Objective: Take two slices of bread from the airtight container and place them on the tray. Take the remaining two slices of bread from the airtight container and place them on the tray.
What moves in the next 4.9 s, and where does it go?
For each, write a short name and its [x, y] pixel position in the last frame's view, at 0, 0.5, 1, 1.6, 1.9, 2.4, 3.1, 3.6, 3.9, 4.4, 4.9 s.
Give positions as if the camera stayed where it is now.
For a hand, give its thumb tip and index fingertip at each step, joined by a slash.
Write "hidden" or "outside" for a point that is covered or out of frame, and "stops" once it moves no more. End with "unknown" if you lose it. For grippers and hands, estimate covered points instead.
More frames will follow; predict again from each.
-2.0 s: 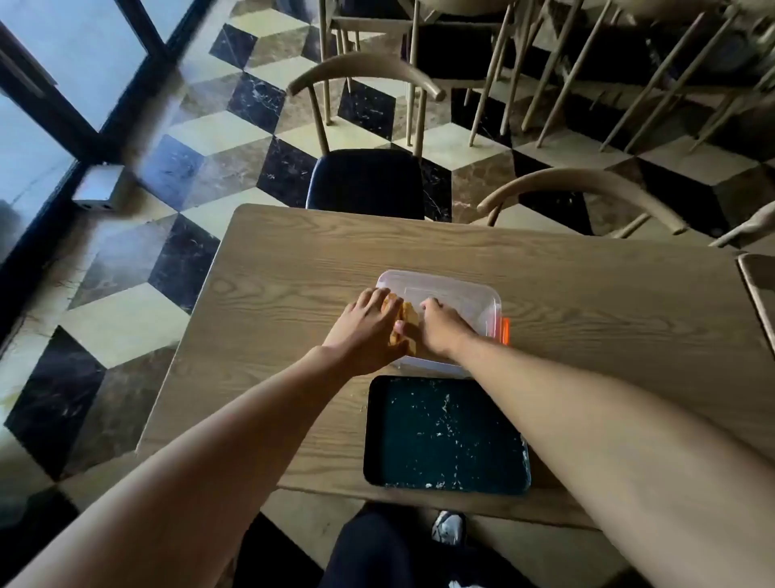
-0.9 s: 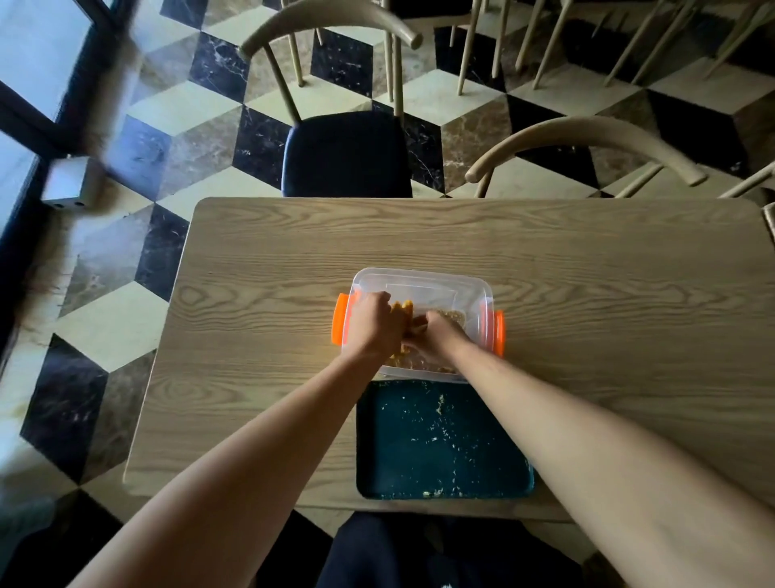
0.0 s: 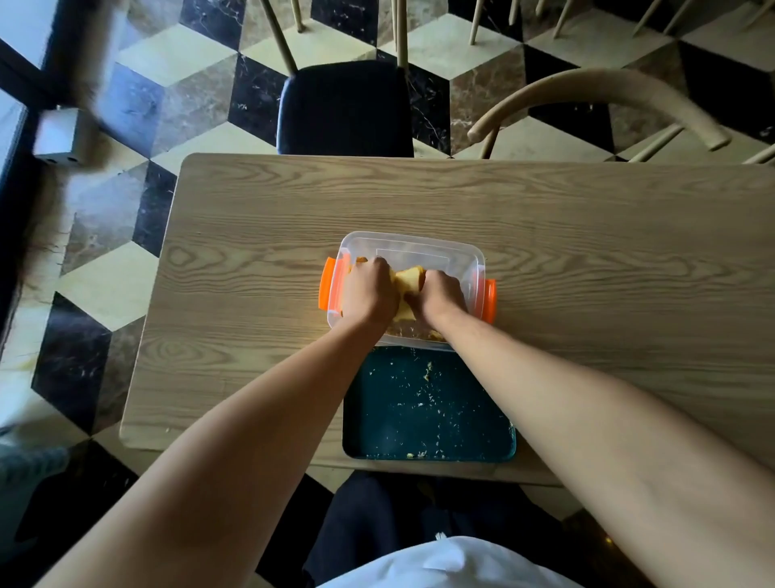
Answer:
square slice of bread: [411, 286] [438, 275] [479, 413] [472, 378] [471, 377] stops
square slice of bread: [395, 291] [358, 283] [370, 419] [395, 382] [389, 380] stops
square slice of bread: hidden hidden [367, 292] [367, 292] [367, 292] [367, 292] [371, 272] [395, 283] [401, 288] [439, 294] [489, 451]
square slice of bread: hidden hidden [353, 296] [353, 296] [353, 296] [353, 296] [358, 274] [383, 281] [392, 290] [360, 285] [375, 439]
left hand: [376, 286]/[382, 291] [342, 288]/[334, 290] [354, 417]/[357, 403] [386, 378]/[381, 365] [375, 372]/[358, 351] [358, 306]/[360, 291] [365, 293]/[373, 289] [383, 304]/[372, 288] [373, 297]/[375, 279] [335, 299]/[343, 282] [360, 451]/[362, 435]
right hand: [422, 286]/[417, 292] [448, 285]/[458, 288] [490, 415]/[488, 397] [480, 379]/[488, 370] [483, 383]/[504, 359] [387, 302]/[388, 298] [353, 279]/[376, 275] [388, 281]/[393, 286] [397, 292]/[397, 292] [456, 289]/[458, 289] [504, 446]/[494, 433]

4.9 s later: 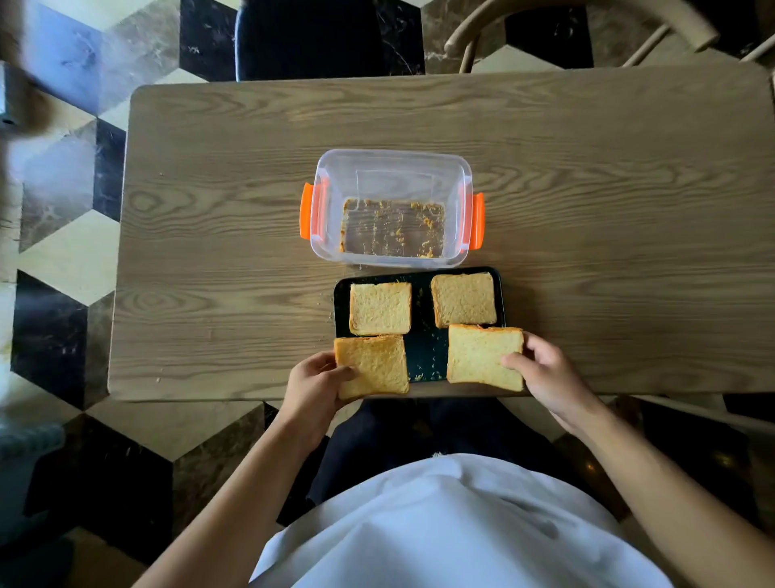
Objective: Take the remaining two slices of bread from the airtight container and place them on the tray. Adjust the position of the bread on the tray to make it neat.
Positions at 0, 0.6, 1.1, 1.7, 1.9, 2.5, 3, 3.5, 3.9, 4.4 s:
square slice of bread: [486, 356] [467, 352] stops
left hand: [357, 376]/[359, 361] [367, 367]/[367, 356] [358, 347]/[350, 316] [352, 323]/[345, 304] [347, 321]/[339, 300] [341, 358]/[342, 357] [359, 364]/[352, 349] [349, 369]/[346, 349] [342, 373]/[348, 354] [386, 360]/[389, 343]
right hand: [498, 358]/[488, 346] [482, 344]/[488, 329] [455, 326]/[456, 305] [390, 308]/[397, 293] [385, 307]/[392, 294] [417, 345]/[423, 344] [402, 350]/[409, 340] [395, 350]/[403, 338] [393, 349]/[402, 334] [423, 343]/[424, 330]

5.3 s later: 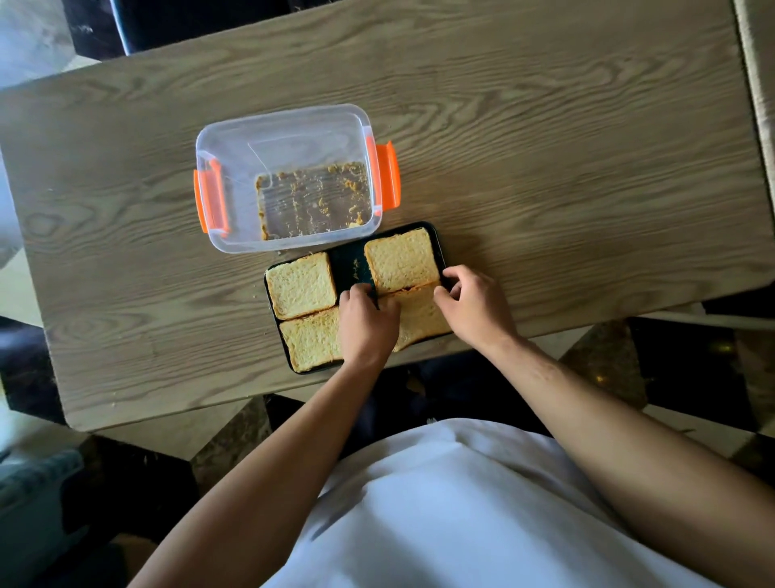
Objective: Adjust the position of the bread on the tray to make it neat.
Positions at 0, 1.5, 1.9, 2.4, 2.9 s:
left hand: [387, 298]/[372, 292] [402, 327]/[385, 310] [404, 334]/[387, 305] [411, 334]/[404, 302] [413, 337]/[405, 300]
right hand: [438, 285]/[445, 272] [442, 322]/[445, 297] [445, 332]/[446, 303] [450, 316]/[433, 288] [436, 324]/[430, 283]

